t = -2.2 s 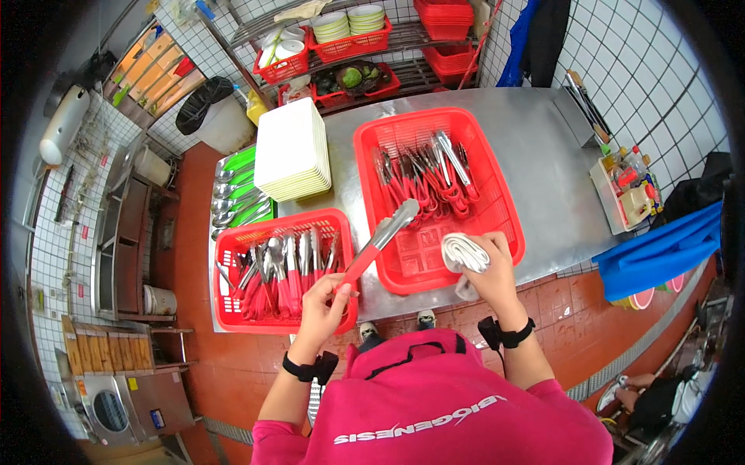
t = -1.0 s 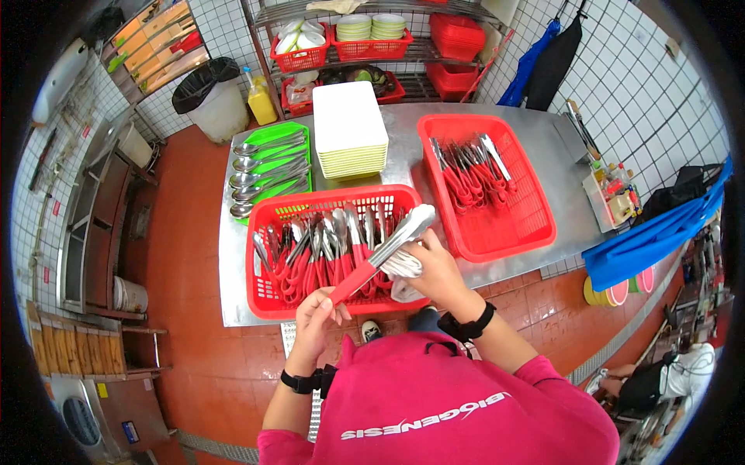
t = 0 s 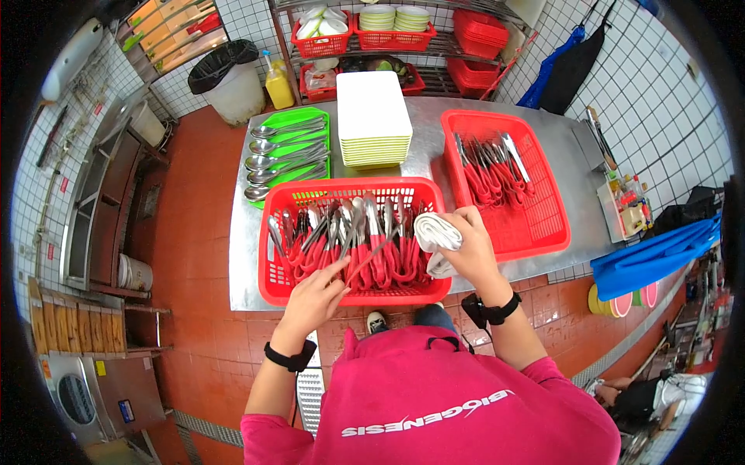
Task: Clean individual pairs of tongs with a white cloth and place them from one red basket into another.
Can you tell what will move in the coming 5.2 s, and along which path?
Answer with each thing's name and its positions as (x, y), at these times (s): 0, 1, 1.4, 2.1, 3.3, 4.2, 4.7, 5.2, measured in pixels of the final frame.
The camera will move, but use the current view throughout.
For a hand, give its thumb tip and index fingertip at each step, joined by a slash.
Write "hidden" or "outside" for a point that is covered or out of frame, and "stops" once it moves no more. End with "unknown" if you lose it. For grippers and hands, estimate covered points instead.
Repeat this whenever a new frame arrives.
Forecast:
white cloth: (436, 236) (431, 254) (391, 281) (454, 220) (489, 237) (524, 237) (542, 243) (531, 248)
red-handled metal tongs: (359, 246) (372, 245) (384, 241) (386, 268) (374, 238) (374, 238) (374, 238) hidden
left hand: (347, 292)/(336, 290) (355, 291)/(355, 282) (378, 301)/(376, 292) (359, 327)/(358, 314) (344, 281)/(337, 272) (357, 266)/(358, 255) (462, 229)/(459, 225) (520, 217)/(520, 208)
right hand: (439, 245)/(440, 216) (434, 262)/(432, 235) (402, 287)/(387, 261) (456, 228)/(457, 204) (493, 245)/(498, 222) (526, 244)/(532, 223) (542, 249)/(548, 230) (530, 257)/(535, 237)

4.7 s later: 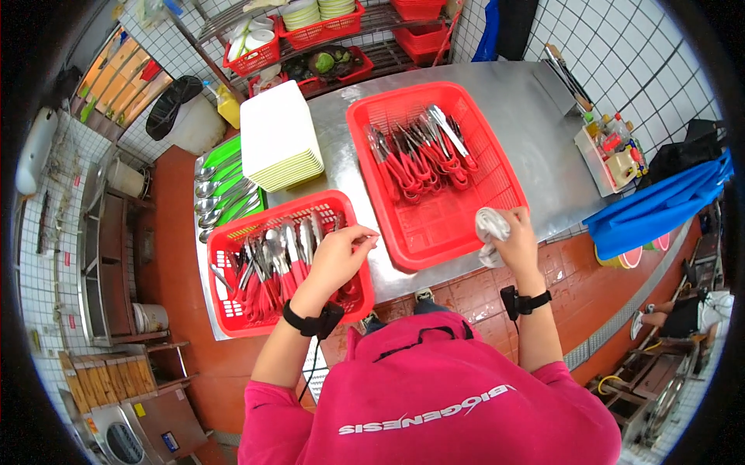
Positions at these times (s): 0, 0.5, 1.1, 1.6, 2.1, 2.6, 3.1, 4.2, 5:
white cloth: (491, 229) (477, 237) (477, 239) (476, 238) (475, 228) (371, 252) (421, 202) (429, 204) (410, 233)
steel tongs with red trim: (449, 134) (449, 134) (447, 132) (421, 131) (400, 161) (368, 219) (343, 252) (339, 265) (319, 269)
left hand: (373, 241)/(373, 235) (463, 200)/(464, 188) (463, 172)/(463, 155) (422, 156)/(413, 151) (368, 201)/(363, 205) (353, 272)/(353, 275) (328, 301)/(337, 308) (306, 303)/(301, 293) (291, 304)/(286, 295)
right hand: (493, 235)/(497, 212) (479, 247)/(481, 223) (477, 250)/(479, 225) (477, 250)/(478, 223) (473, 239)/(474, 212) (386, 260)/(367, 234) (425, 213)/(418, 182) (438, 211)/(431, 180) (418, 240)/(407, 220)

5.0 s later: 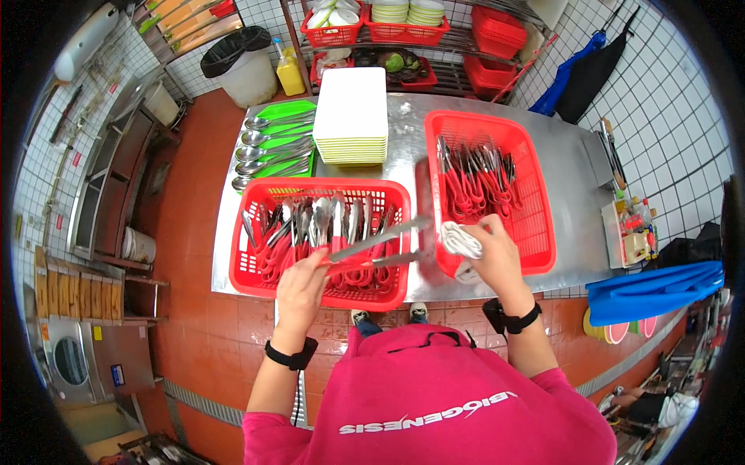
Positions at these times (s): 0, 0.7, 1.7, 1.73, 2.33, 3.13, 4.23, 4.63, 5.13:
white cloth: (461, 243) (500, 260) (510, 260) (516, 259) (515, 266) (511, 268) (455, 246) (472, 220) (441, 256)
steel tongs with red trim: (375, 249) (287, 230) (299, 236) (302, 235) hidden hidden hidden hidden hidden
red-handled metal tongs: hidden hidden hidden hidden hidden (486, 177) (430, 245) (402, 252) (411, 262)
left hand: (326, 276)/(325, 265) (286, 266)/(289, 280) (303, 268)/(294, 260) (306, 266)/(297, 258) (480, 238)/(480, 225) (493, 197)/(482, 196) (406, 277)/(397, 280) (361, 289)/(373, 292) (369, 296)/(381, 298)
right hand: (465, 251)/(463, 231) (504, 267)/(507, 247) (515, 267)/(517, 246) (521, 266)/(523, 244) (512, 270)/(520, 257) (508, 273)/(515, 256) (454, 256)/(458, 230) (467, 226)/(476, 201) (440, 257)/(441, 236)

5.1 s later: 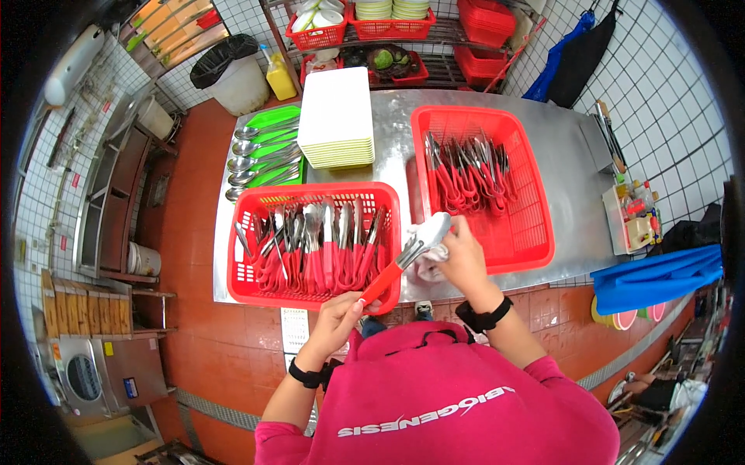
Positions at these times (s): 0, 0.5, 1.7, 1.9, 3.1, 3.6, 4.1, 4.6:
white cloth: (433, 256) (481, 227) (474, 223) (486, 236) (469, 258) stops
red-handled metal tongs: (400, 264) (379, 251) (361, 252) (290, 247) (353, 244) stops
left hand: (359, 301)/(372, 302) (357, 298)/(354, 294) (329, 303)/(326, 291) (315, 294)/(307, 287) (369, 280)/(358, 276) (363, 280)/(354, 275) (362, 281)/(354, 276) (361, 270)/(351, 258)
right hand: (432, 257)/(431, 236) (484, 235)/(486, 209) (477, 231)/(475, 204) (491, 245)/(489, 219) (470, 263)/(472, 243) stops

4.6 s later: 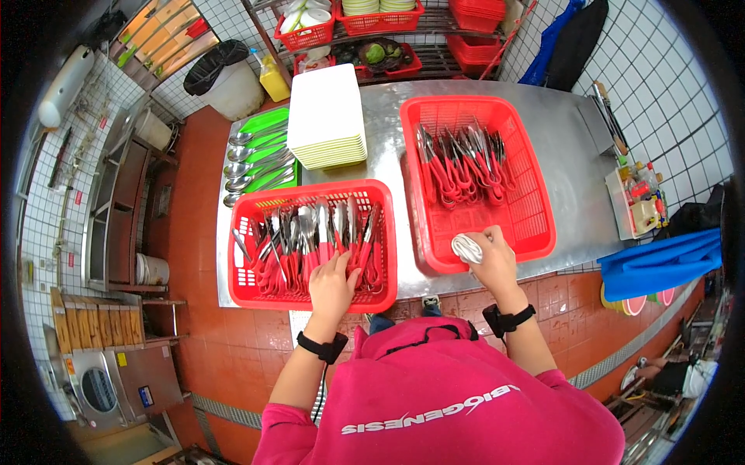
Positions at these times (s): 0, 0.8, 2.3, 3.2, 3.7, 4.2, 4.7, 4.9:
white cloth: (467, 250) (475, 249) (508, 250) (455, 245) (447, 211) (427, 232) (420, 224) (374, 262)
pink-red-handled metal tongs: hidden hidden (472, 173) (428, 255) (374, 259) (371, 272) (359, 258) (357, 274)
left hand: (359, 269)/(349, 257) (349, 270)/(340, 255) (482, 220)/(472, 206) (410, 285)/(402, 290) (348, 304)/(362, 304) (340, 314)/(351, 314) (341, 310)/(335, 303) (342, 310)/(341, 302)
right hand: (467, 255)/(469, 235) (472, 256)/(477, 233) (507, 254)/(511, 236) (459, 256)/(456, 228) (448, 224)/(443, 194) (432, 238)/(428, 212) (428, 235)/(418, 204) (390, 266)/(369, 244)

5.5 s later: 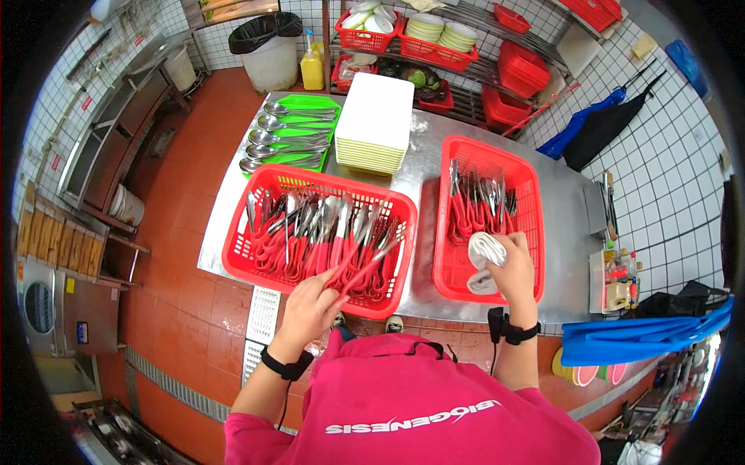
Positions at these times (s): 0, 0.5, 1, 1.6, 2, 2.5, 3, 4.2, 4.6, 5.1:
white cloth: (485, 255) (473, 287) (468, 285) (468, 284) (467, 284) (471, 287) (508, 292) (498, 293) (497, 291) (503, 291)
pink-red-handled metal tongs: (361, 258) (366, 249) (374, 254) (375, 252) (375, 252) (377, 251) (381, 244) hidden hidden hidden
steel tongs with red trim: hidden hidden hidden hidden hidden hidden hidden (488, 216) (496, 206) (481, 233)
left hand: (345, 302)/(336, 294) (366, 283)/(353, 278) (380, 289)/(369, 283) (381, 298)/(375, 290) (380, 299)/(372, 293) (382, 300)/(389, 280) (382, 290)/(387, 275) (486, 243)/(477, 238) (496, 220)/(476, 224) (456, 248)/(447, 253)
right hand: (490, 261)/(491, 240) (471, 294)/(477, 277) (464, 290)/(472, 275) (464, 290)/(472, 275) (464, 291)/(472, 275) (470, 294)/(476, 276) (510, 297)/(517, 278) (494, 297)/(503, 278) (492, 295)/(502, 277) (497, 294)/(509, 275)

